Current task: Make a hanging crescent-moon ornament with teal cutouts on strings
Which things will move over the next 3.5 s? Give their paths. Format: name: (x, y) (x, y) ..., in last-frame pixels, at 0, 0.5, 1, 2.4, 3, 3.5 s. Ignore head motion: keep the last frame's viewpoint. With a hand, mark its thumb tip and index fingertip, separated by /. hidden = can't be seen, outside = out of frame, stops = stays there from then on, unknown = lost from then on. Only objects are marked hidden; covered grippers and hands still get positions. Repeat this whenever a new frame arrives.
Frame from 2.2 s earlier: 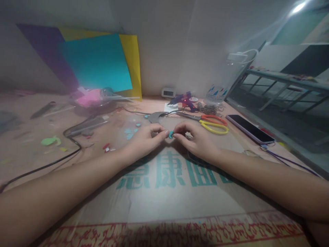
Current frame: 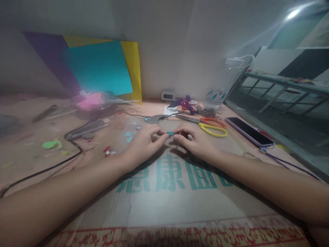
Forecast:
small teal paper cutout: (170, 134) (167, 130) (168, 131) (163, 123) stops
thin twine string: (189, 158) (189, 147) (189, 146) (189, 155) stops
blue hot glue gun: (184, 104) (184, 104) hidden (193, 126) (194, 130) (194, 130)
left hand: (168, 135)/(165, 140) (166, 132)/(164, 137) (165, 132)/(164, 138) (161, 126)/(160, 131) (162, 127)/(161, 133) (162, 127)/(161, 134)
right hand: (173, 136)/(172, 137) (192, 112)/(193, 112) unknown

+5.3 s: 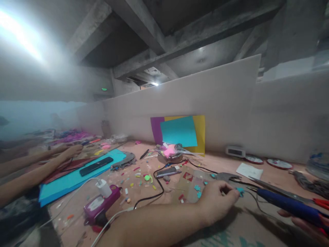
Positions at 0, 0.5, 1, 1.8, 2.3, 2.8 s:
thin twine string: (259, 206) (261, 208) outside outside stops

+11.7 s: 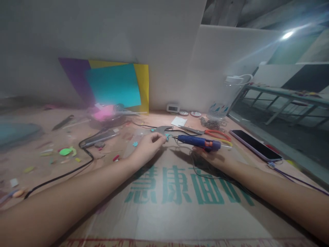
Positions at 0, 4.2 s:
thin twine string: (194, 166) (190, 152)
blue hot glue gun: (198, 142) (187, 115)
right hand: (193, 147)/(194, 146) (189, 129)/(183, 129)

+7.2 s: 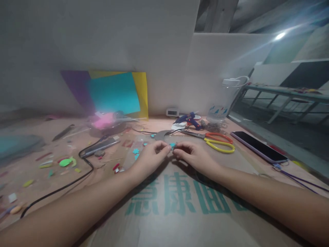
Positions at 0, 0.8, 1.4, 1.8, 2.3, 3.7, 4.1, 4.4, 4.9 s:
small teal paper cutout: (173, 145) (169, 142) (174, 145) (175, 146) (177, 155) (178, 162) (178, 158) stops
thin twine string: (197, 175) (194, 162) (197, 169) (195, 171) (195, 170) (197, 176) (197, 175) (197, 173) (195, 173)
left hand: (171, 146)/(170, 152) (170, 146)/(168, 152) (174, 150)/(173, 155) (173, 149)/(175, 155) (172, 150)/(174, 144) (175, 154)/(174, 157) (177, 160)/(175, 163) stops
right hand: (174, 151)/(172, 153) (190, 124)/(192, 138) (178, 154)/(174, 156) (177, 150)/(174, 152) (178, 151)/(180, 157) (180, 159)/(182, 164) (179, 155)/(182, 161) (179, 149)/(179, 155) (177, 152)/(180, 159)

